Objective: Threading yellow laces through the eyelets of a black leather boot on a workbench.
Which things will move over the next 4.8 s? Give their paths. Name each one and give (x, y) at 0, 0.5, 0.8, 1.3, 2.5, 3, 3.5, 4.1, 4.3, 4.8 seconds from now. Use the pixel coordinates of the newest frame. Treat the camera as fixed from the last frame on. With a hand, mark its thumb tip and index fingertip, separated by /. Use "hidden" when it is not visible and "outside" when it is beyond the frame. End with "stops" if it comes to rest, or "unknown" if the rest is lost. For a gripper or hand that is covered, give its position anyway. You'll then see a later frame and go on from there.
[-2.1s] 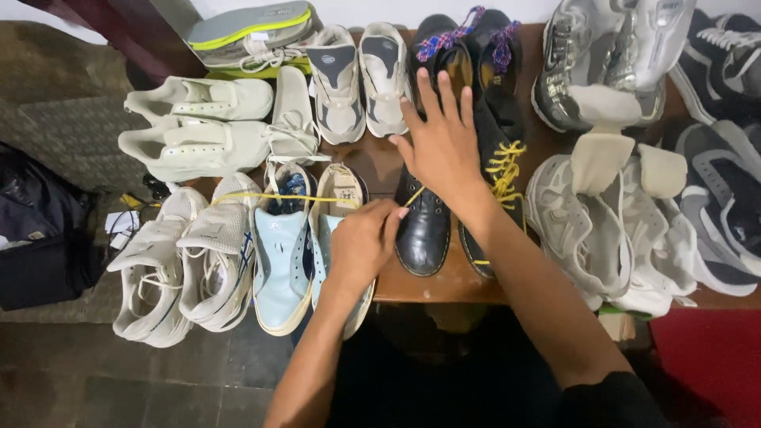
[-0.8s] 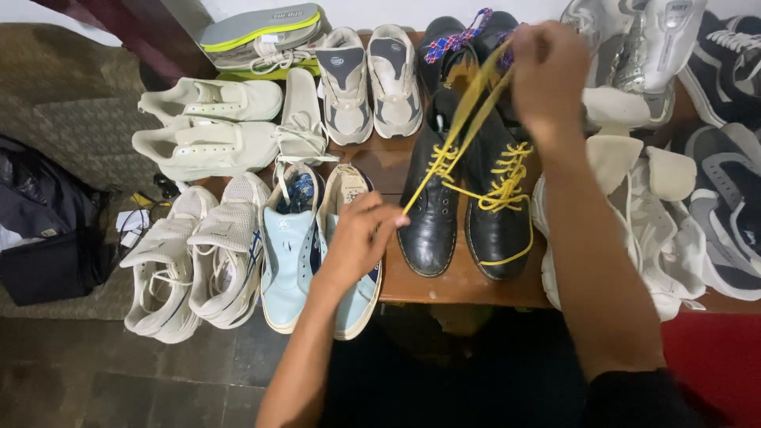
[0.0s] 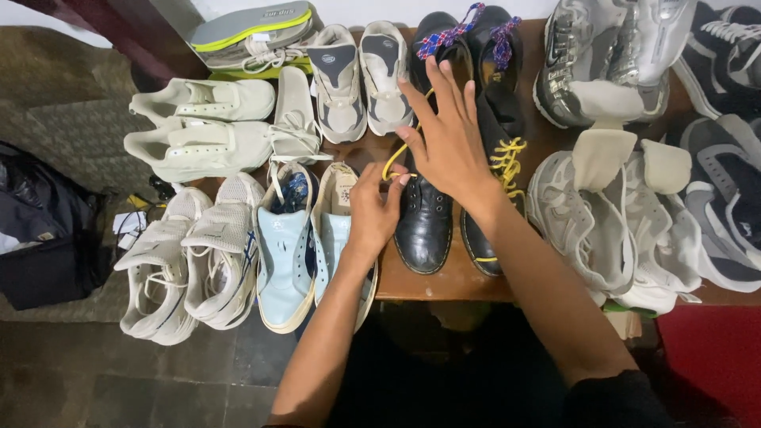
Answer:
yellow shoelace: (396, 155) (403, 161) (413, 166) (417, 170) (420, 159) (423, 157) (446, 184) (433, 157) (430, 173) (441, 167)
left hand: (402, 174)/(404, 174) (412, 177)/(402, 166) (417, 190)/(399, 187) (414, 192)/(402, 196) (407, 181)/(417, 195) (411, 178)/(420, 192) (427, 199)/(432, 211) (381, 367)/(368, 370) (296, 400)/(300, 406) (450, 211)/(459, 180)
right hand: (402, 124)/(401, 84) (406, 123)/(400, 85) (407, 121)/(402, 86) (404, 121)/(397, 87) (400, 131)/(397, 105) (404, 128)/(401, 100) (402, 119)/(400, 86) (417, 235)/(396, 205) (430, 275)/(429, 265) (462, 325)/(485, 312)

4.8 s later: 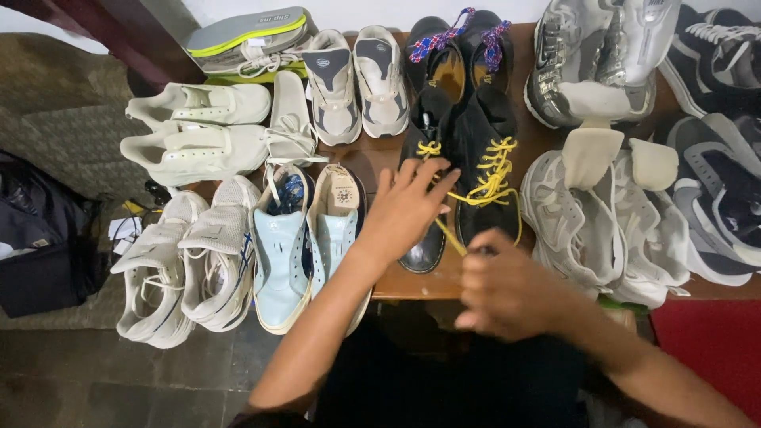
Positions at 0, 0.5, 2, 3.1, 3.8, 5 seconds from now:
left hand: (443, 210)/(450, 180) (315, 210)/(307, 211) (346, 132)/(343, 110) (420, 193)/(424, 192) (419, 199)/(425, 181) (403, 197)/(394, 182)
right hand: (454, 321)/(478, 308) (554, 198)/(597, 228) (523, 198)/(511, 223) (452, 189)/(449, 184) (436, 208)/(444, 186) (534, 217)/(532, 222)

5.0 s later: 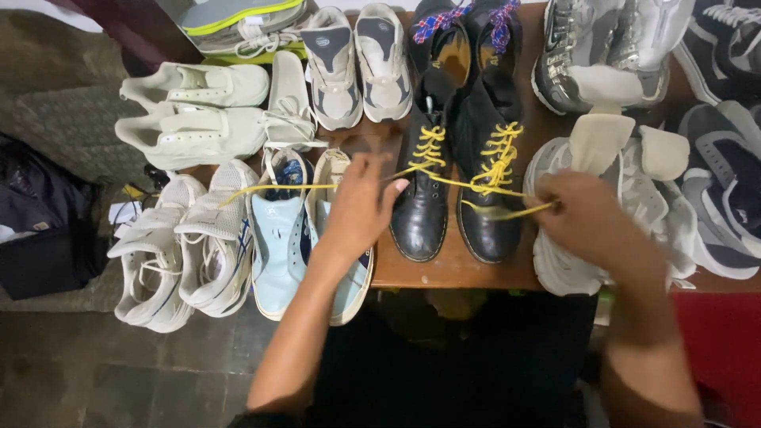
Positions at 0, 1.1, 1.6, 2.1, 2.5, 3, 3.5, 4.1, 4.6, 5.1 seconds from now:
left hand: (405, 184)/(395, 169) (385, 196)/(391, 198) (394, 168)/(390, 164) (400, 173)/(394, 173) (407, 194)/(404, 185) (408, 194)/(396, 186) (411, 197)/(397, 162) (442, 207)/(442, 205) (250, 183)/(244, 156) (358, 192)/(351, 170)
right hand: (539, 207)/(536, 212) (521, 115)/(525, 102) (431, 192)/(421, 195) (420, 172)/(417, 179) (410, 167)/(414, 177) (470, 186)/(471, 192) outside/(739, 228) (615, 245)/(615, 243) (564, 212)/(573, 208) (485, 185)/(511, 169)

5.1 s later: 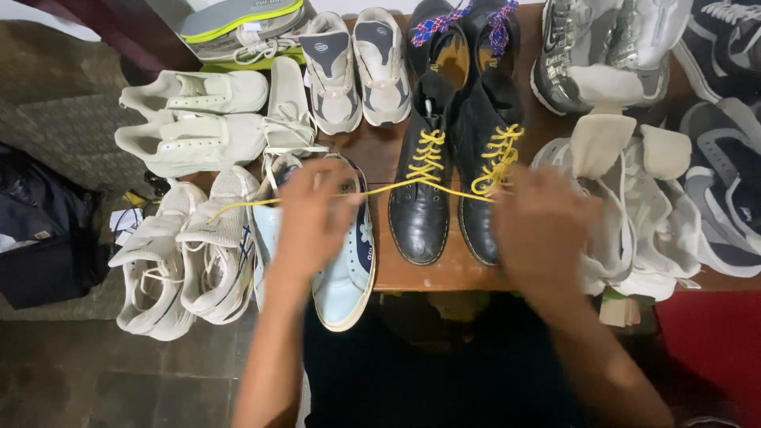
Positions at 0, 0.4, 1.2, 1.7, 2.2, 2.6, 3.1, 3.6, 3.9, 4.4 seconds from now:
left hand: (360, 195)/(352, 173) (421, 193)/(405, 178) (398, 185)/(397, 190) (461, 259)/(475, 196) (400, 180)/(396, 172) (426, 193)/(424, 196) (424, 194)/(425, 190) (429, 189)/(427, 185) (426, 188)/(429, 183) (408, 247)/(410, 252)
right hand: (487, 185)/(513, 169) (436, 197)/(447, 196) (458, 200)/(471, 209) (482, 239)/(482, 245) (458, 190)/(458, 201) (453, 186)/(454, 177) (448, 188)/(449, 183) (438, 211)/(447, 184) (446, 204)/(447, 183) (450, 208)/(447, 162)

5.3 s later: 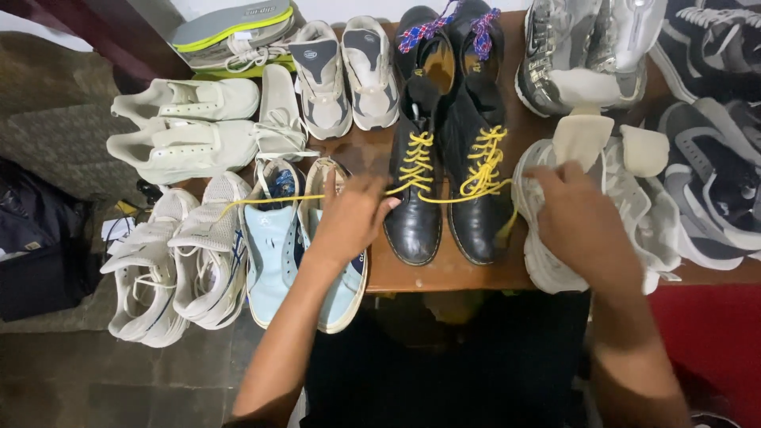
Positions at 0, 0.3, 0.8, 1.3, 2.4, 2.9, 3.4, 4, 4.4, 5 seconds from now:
left hand: (397, 201)/(390, 186) (402, 208)/(399, 225) (370, 239)/(379, 240) (392, 183)/(395, 181) (401, 209)/(393, 198) (401, 208)/(395, 194) (411, 198)/(418, 177) (335, 194)/(338, 192) (327, 205)/(306, 168) (407, 191)/(408, 204)
right hand: (538, 206)/(526, 176) (414, 228)/(409, 212) (509, 146)/(509, 163) (439, 208)/(428, 200) (413, 187)/(415, 197) (497, 232)/(497, 226) (690, 306)/(687, 282) (559, 218)/(560, 231) (461, 222)/(469, 196) (487, 198)/(483, 218)

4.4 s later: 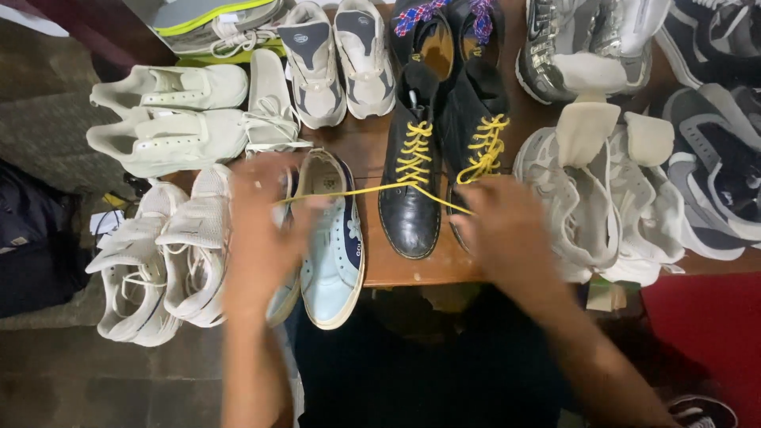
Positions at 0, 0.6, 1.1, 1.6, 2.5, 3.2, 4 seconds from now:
left hand: (320, 201)/(297, 162) (404, 186)/(405, 200) (381, 168)/(367, 146) (422, 195)/(411, 193) (419, 200)/(426, 192) (407, 250)/(411, 257) (402, 202)/(389, 175)
right hand: (459, 217)/(468, 190) (488, 192)/(483, 213) (453, 184)/(447, 182) (443, 196)/(442, 192) (448, 194)/(441, 185) (438, 203)/(438, 183) (564, 195)/(552, 158)

